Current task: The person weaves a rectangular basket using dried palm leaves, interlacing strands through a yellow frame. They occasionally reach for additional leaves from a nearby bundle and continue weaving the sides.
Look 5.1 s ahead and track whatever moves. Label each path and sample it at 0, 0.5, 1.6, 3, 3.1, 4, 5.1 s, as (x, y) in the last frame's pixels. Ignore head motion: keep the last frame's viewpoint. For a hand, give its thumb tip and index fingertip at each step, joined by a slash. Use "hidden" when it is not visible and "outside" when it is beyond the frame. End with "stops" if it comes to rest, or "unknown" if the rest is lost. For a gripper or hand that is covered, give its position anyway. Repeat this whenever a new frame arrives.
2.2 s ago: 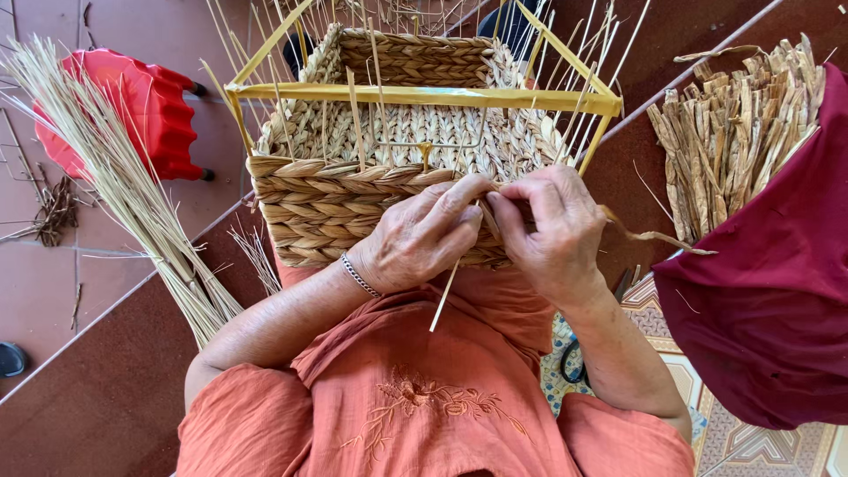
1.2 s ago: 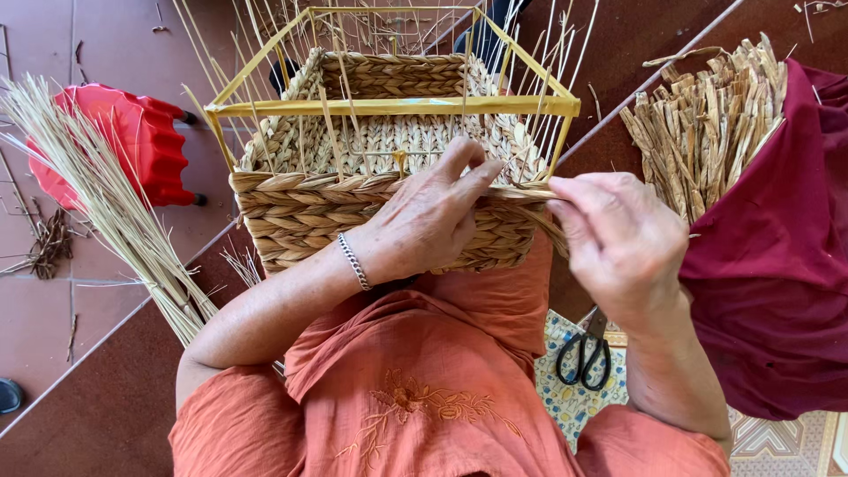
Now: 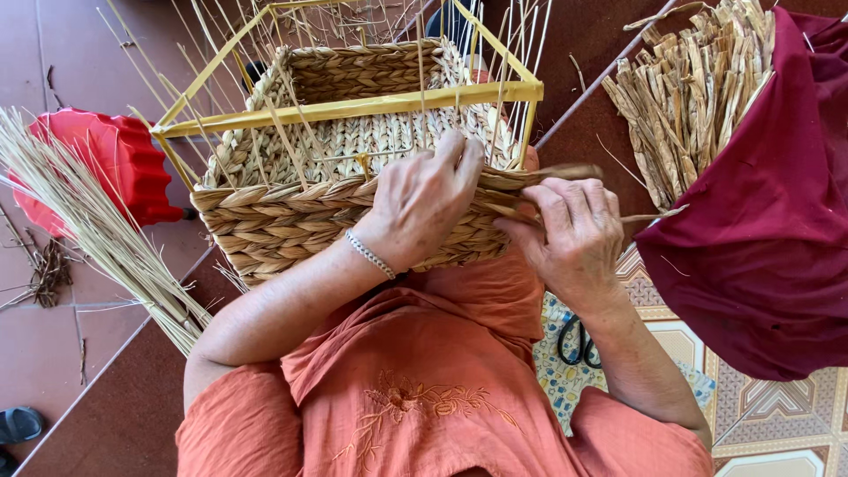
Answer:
woven rectangular basket with yellow frame: (358, 159) (362, 161) (362, 158) (361, 157) (363, 158) (375, 156) (370, 152)
dried palm leaf weaving strands: (514, 193) (522, 190) (530, 172) (518, 146) (516, 136) (522, 172) (539, 159)
left hand: (451, 166)/(473, 127) (469, 200)/(500, 151) (486, 155)/(483, 144) (491, 157)/(492, 133) (486, 172)/(491, 141) (488, 163)/(484, 159) (495, 155)/(492, 140)
right hand: (501, 224)/(531, 201) (537, 210)/(545, 191) (512, 214)/(542, 182) (521, 148)/(522, 121) (530, 136)/(531, 108) (625, 99)/(594, 97) (566, 139)/(564, 127)

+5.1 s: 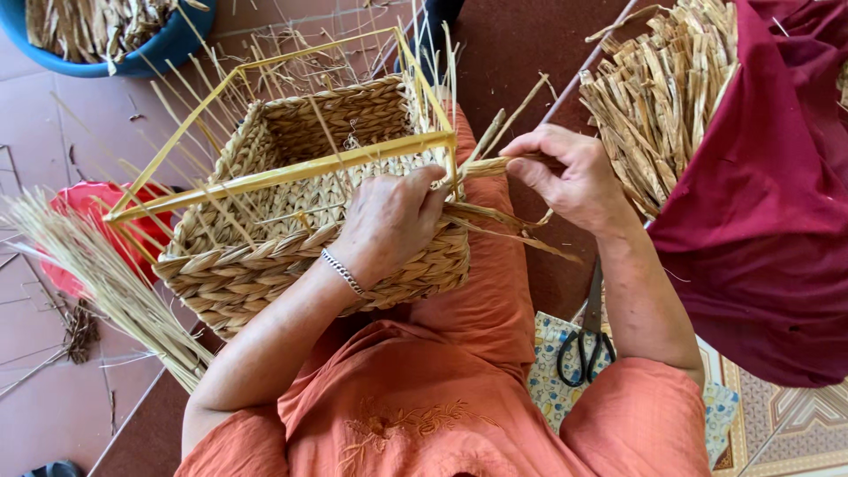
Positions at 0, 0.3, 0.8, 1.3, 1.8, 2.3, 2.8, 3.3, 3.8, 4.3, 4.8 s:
woven rectangular basket with yellow frame: (321, 201) (317, 203) (322, 198) (325, 201) (257, 200) (224, 205) (289, 131) (325, 174) (295, 186) (248, 202) (263, 195)
dried palm leaf weaving strands: (488, 188) (480, 201) (499, 199) (498, 180) (381, 155) (231, 179) (234, 196) (278, 234) (267, 251) (233, 259) (245, 249)
left hand: (442, 190)/(440, 175) (437, 197)/(441, 179) (432, 207)/(435, 209) (479, 200)/(450, 210) (298, 177)/(300, 186) (117, 217)/(132, 222) (103, 204)/(118, 200) (197, 239)/(168, 220) (201, 230)/(207, 212) (224, 240)/(202, 215) (191, 227)/(187, 216)
right hand: (511, 166)/(509, 154) (474, 179)/(468, 173) (492, 242)/(490, 204) (478, 183)/(476, 175) (458, 113)/(449, 124) (346, 55)/(352, 67) (437, 73)/(471, 42) (459, 140)/(474, 104) (247, 225)/(216, 203) (179, 219)/(167, 217) (235, 209)/(241, 202)

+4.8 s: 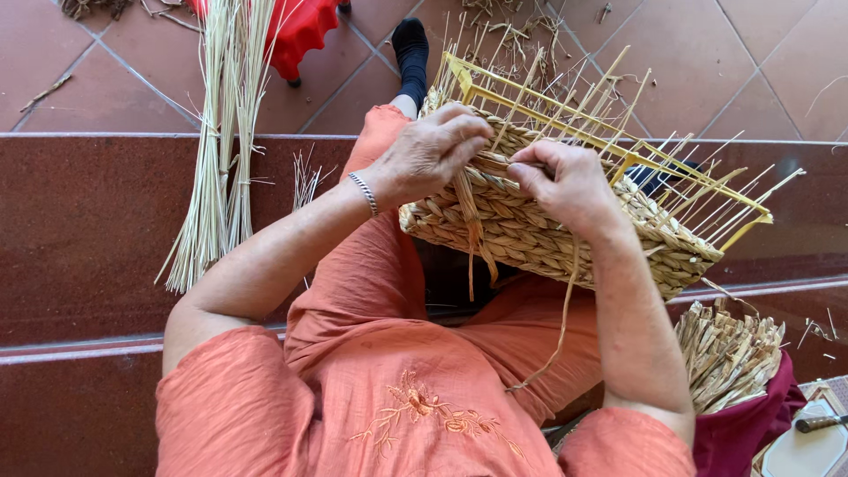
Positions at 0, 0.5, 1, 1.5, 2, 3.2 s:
woven rectangular basket with yellow frame: (559, 199) (566, 202) (567, 203) (566, 200) (575, 201) (579, 198)
dried palm leaf weaving strands: (482, 201) (478, 209) (493, 200) (509, 194) (511, 200) (530, 182)
left hand: (481, 149)/(487, 137) (471, 141)/(481, 108) (475, 152)/(491, 147) (479, 186)/(475, 173) (469, 178)/(485, 166) (489, 189)/(526, 156)
right hand: (510, 169)/(512, 165) (496, 185)/(514, 187) (496, 226)/(497, 207) (533, 166)/(537, 167) (505, 165)/(521, 164) (526, 181)/(524, 170)

